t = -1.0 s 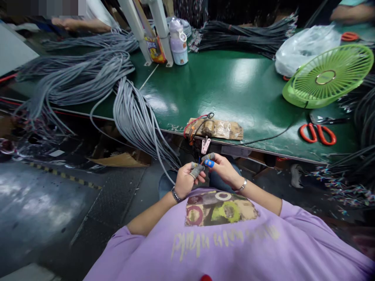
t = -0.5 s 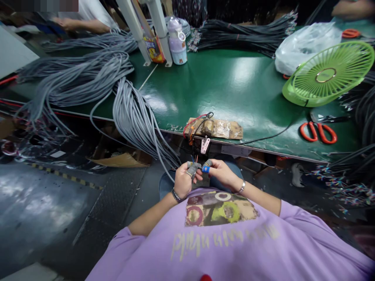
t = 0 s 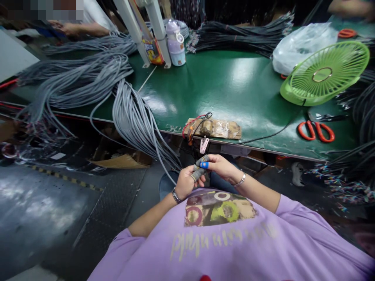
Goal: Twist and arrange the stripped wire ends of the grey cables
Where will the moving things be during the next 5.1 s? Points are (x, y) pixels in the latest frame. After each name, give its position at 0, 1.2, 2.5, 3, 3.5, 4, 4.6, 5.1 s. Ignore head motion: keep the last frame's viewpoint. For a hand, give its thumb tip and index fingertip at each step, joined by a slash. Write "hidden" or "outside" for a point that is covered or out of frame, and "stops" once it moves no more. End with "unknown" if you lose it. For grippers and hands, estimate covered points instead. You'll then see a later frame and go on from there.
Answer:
left hand: (203, 169)/(203, 176) (197, 165)/(198, 169) (203, 160)/(201, 165) (204, 162)/(201, 168) (200, 160)/(201, 165) stops
right hand: (201, 166)/(199, 164) (201, 166)/(202, 166) (207, 137)/(200, 144) (211, 135)/(200, 145) (208, 140)/(204, 148) (207, 135)/(201, 143) (209, 139)/(204, 146) (206, 135)/(201, 143)

